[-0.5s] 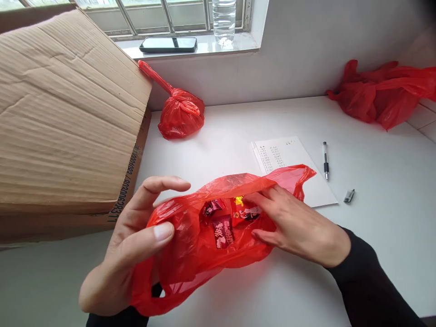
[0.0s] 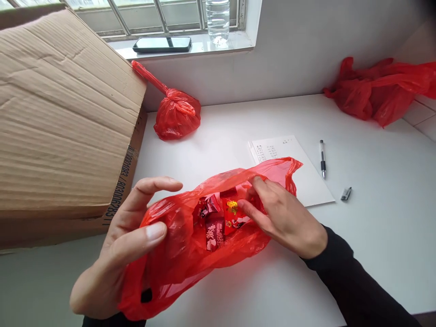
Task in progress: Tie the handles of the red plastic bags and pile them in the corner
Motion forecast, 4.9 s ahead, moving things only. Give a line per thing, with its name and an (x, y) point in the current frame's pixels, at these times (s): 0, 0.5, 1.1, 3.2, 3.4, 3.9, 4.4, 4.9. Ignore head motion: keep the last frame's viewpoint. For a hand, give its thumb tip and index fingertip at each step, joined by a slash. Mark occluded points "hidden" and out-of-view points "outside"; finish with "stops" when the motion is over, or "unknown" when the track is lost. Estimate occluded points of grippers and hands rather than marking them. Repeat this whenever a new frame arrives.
red snack packet with white lettering: hidden (227, 189) (231, 185) (201, 204) (213, 205) (220, 195) (227, 195) (245, 184)
right hand: (245, 201)/(244, 197) (236, 192)/(240, 191) (232, 192)/(233, 185) (216, 211)/(210, 210) (233, 209)/(227, 204) (232, 202)/(226, 186) (237, 190)/(238, 191) (238, 204)/(233, 186)

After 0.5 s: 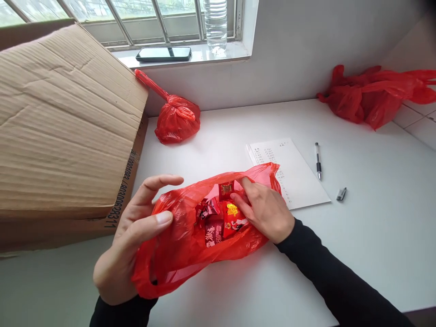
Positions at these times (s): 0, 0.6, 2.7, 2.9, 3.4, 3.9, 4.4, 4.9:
red snack packet with white lettering: (227, 190) (230, 186) (202, 205) (214, 205) (220, 195) (226, 196) (244, 184) (239, 188)
right hand: (235, 193)/(239, 192) (232, 193)/(232, 187) (216, 211)/(210, 210) (232, 210)/(226, 205) (231, 203)/(225, 188) (236, 191)/(237, 192) (237, 203)/(232, 187) (235, 203)/(231, 174)

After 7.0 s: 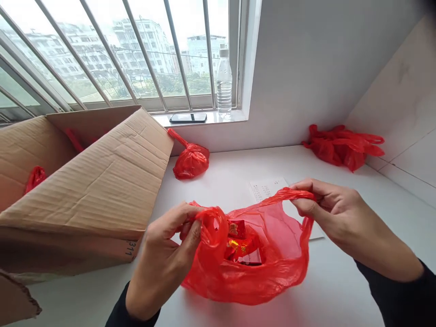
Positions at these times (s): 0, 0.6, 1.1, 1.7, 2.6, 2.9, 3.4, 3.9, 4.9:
red plastic bag of snacks: (245, 254) (247, 221) (257, 205) (249, 217) (238, 217) (229, 212) (235, 197) (231, 189) (229, 204)
left hand: (211, 219)/(213, 225) (231, 165)/(232, 185) (248, 162)/(258, 180) (260, 173)/(258, 209) (222, 187)/(243, 170) (232, 174)/(236, 170) (214, 161)/(206, 181) (198, 160)/(191, 172) (209, 169)/(213, 184)
right hand: (289, 197)/(282, 194) (247, 197)/(231, 161) (284, 151)/(284, 151) (267, 182)/(254, 157) (240, 172)/(227, 174) (240, 174)/(238, 181) (255, 174)/(267, 184) (266, 175)/(279, 183) (242, 190)/(250, 205)

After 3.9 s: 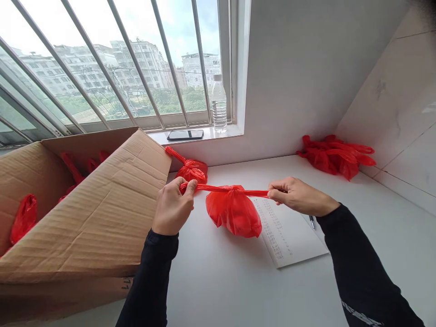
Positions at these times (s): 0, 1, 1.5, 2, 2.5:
red plastic bag of snacks: (234, 212) (233, 226) (231, 214) stops
left hand: (199, 182)/(192, 196) (210, 189)/(215, 204) (237, 221)/(242, 207) (235, 222)/(238, 205) (235, 222)/(239, 206)
right hand: (268, 195)/(281, 203) (245, 213)/(254, 227) (239, 238)/(241, 245) (236, 246)/(234, 244) (236, 247)/(235, 245)

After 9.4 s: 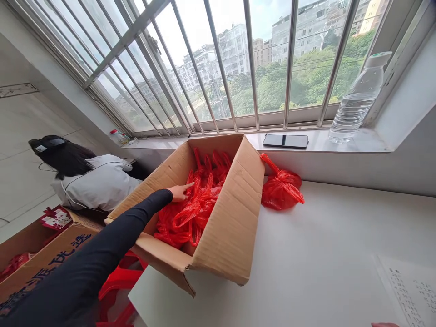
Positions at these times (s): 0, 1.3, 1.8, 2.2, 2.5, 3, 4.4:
red plastic bag with twisted handles: (280, 190) (280, 190) (280, 190) (280, 190) (280, 190) (292, 194) (348, 318)

